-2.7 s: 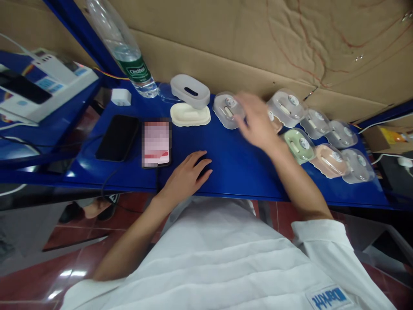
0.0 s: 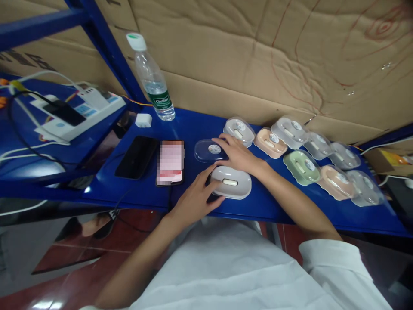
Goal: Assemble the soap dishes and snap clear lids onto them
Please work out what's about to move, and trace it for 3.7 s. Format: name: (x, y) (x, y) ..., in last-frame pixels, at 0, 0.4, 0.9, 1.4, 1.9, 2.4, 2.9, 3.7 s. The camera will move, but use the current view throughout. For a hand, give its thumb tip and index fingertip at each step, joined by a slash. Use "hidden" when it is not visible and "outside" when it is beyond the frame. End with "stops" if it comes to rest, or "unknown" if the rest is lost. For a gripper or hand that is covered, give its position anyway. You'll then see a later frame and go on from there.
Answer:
grey slotted soap dish insert: (230, 183) (233, 182) (232, 182) (232, 181) (229, 177) (228, 168) (224, 155) (225, 144)
clear lid with sticker: (210, 150) (236, 157) (234, 180) (234, 179) (234, 177) (234, 169) (228, 153) (225, 141)
left hand: (222, 195)/(224, 185) (222, 195)/(222, 177) (224, 194)/(219, 165) (223, 194)/(220, 166) (221, 190)/(227, 174) (219, 176)/(224, 164) (215, 160)/(218, 150) (208, 158)/(217, 152)
right hand: (216, 164)/(213, 144) (239, 175)/(235, 150) (237, 196)/(230, 174) (238, 196)/(232, 174) (237, 191)/(230, 172) (237, 180)/(228, 164) (235, 169)/(228, 153) (235, 172)/(230, 159)

